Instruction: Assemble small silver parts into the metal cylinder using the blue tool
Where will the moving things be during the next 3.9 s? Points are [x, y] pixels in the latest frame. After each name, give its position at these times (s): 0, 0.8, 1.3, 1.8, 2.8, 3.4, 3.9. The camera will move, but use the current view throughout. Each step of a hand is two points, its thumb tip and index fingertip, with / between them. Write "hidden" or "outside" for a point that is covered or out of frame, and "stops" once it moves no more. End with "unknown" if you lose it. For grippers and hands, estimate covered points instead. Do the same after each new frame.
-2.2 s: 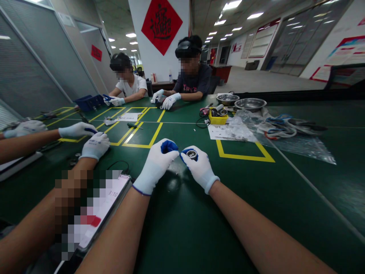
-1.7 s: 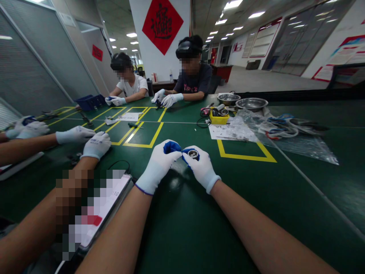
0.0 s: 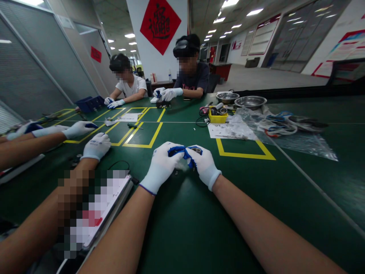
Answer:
metal cylinder housing: [196, 152] [193, 153] [190, 155] [189, 159] stops
left hand: [183, 153]/[184, 149] [184, 151]/[185, 148] [186, 156]/[189, 155] [188, 161]/[189, 164] [188, 159]/[187, 164] [187, 162]/[188, 164] [188, 158]/[186, 162]
right hand: [185, 148]/[185, 152] [183, 153]/[185, 152] [183, 158]/[181, 153] [179, 163]/[178, 160] [181, 161]/[182, 162] stops

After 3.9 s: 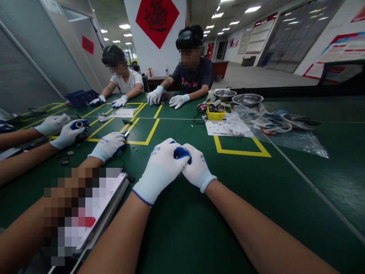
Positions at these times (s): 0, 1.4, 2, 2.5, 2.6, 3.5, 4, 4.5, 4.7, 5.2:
metal cylinder housing: [188, 158] [187, 154] [191, 150] [192, 150] [192, 149] [188, 151] stops
left hand: [186, 156]/[184, 159] [169, 149]/[172, 143] [175, 170]/[172, 169] [172, 165]/[171, 162] [170, 161]/[169, 158] [178, 166]/[176, 163] [172, 149]/[173, 139] [178, 146]/[177, 139] [178, 147]/[176, 140] [180, 147]/[180, 142]
right hand: [177, 158]/[179, 159] [180, 155]/[181, 154] [181, 150]/[184, 151] [182, 148]/[185, 151] [182, 147]/[185, 151] [180, 151]/[182, 152] [178, 150]/[180, 150] [177, 152]/[180, 154] stops

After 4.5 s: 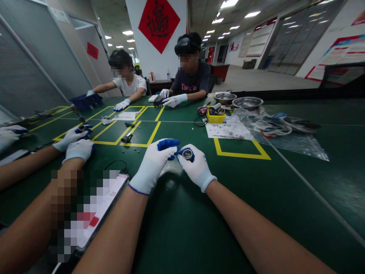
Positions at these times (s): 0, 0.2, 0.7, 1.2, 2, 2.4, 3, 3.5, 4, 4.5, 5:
left hand: [179, 149]/[178, 142] [179, 149]/[177, 142] [181, 149]/[180, 144] [181, 150]/[184, 147] [180, 152]/[183, 146] [181, 152]/[184, 147] [178, 148]/[179, 146] [185, 158]/[185, 156] [186, 161]/[183, 161] [185, 161]/[188, 163] [185, 159]/[185, 157]
right hand: [178, 154]/[181, 156] [179, 154]/[181, 156] [179, 154]/[181, 156] [184, 148]/[187, 156] [184, 146]/[190, 152] [184, 145]/[188, 151] [184, 145]/[186, 151] [179, 160]/[183, 161] [174, 166]/[180, 164] [177, 163]/[180, 163] [178, 161]/[182, 161]

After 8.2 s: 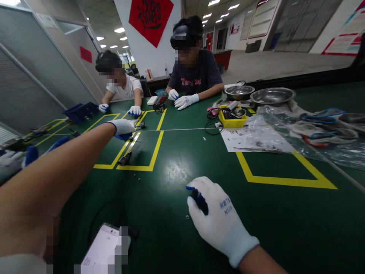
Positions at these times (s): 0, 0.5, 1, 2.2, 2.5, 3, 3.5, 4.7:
metal cylinder housing: [200, 201] [203, 196] [202, 193] [204, 189] [199, 180] [224, 170] hidden [213, 180]
right hand: [191, 197]/[187, 192] [190, 192]/[185, 189] [189, 190]/[185, 188] [193, 183]/[187, 182] [189, 187]/[194, 160] [213, 172]/[214, 164] unknown

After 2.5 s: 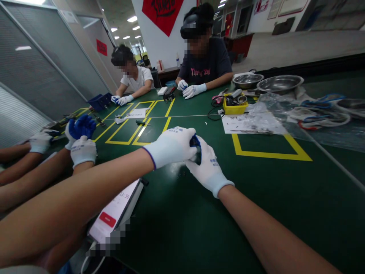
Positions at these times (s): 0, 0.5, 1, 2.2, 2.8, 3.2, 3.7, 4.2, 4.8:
metal cylinder housing: [196, 151] [217, 145] hidden [206, 151] [201, 154] [199, 155] [200, 155] [200, 158] [201, 159]
left hand: [193, 148]/[190, 141] [214, 137]/[206, 115] [217, 153]/[202, 125] [180, 174]/[177, 169] [179, 173]/[179, 174] [186, 150]/[188, 143] [195, 155]/[195, 150] [198, 160]/[192, 160] [198, 160]/[193, 162]
right hand: [188, 157]/[194, 138] [207, 145]/[209, 140] unknown

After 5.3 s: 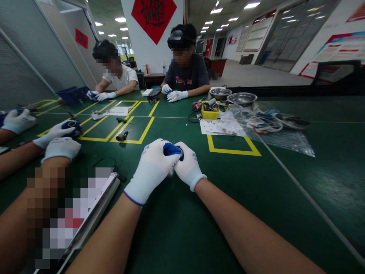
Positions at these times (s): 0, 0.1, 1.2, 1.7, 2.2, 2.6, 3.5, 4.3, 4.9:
metal cylinder housing: [180, 153] [180, 153] [180, 155] [181, 155] [181, 155] [181, 154] [181, 153] [188, 148] [188, 147]
left hand: [176, 153]/[175, 155] [177, 153]/[175, 156] [176, 154]/[174, 156] [176, 157]/[175, 154] [175, 155]/[174, 157] [175, 153]/[175, 158] [176, 156]/[177, 158] [173, 145]/[173, 148] [173, 145]/[175, 143]
right hand: [173, 157]/[172, 156] [173, 156]/[172, 155] [172, 157]/[171, 158] [170, 160]/[171, 159] [172, 161]/[172, 159] [174, 160]/[173, 158] [173, 157]/[172, 157] [176, 146]/[176, 146] [174, 146]/[177, 145]

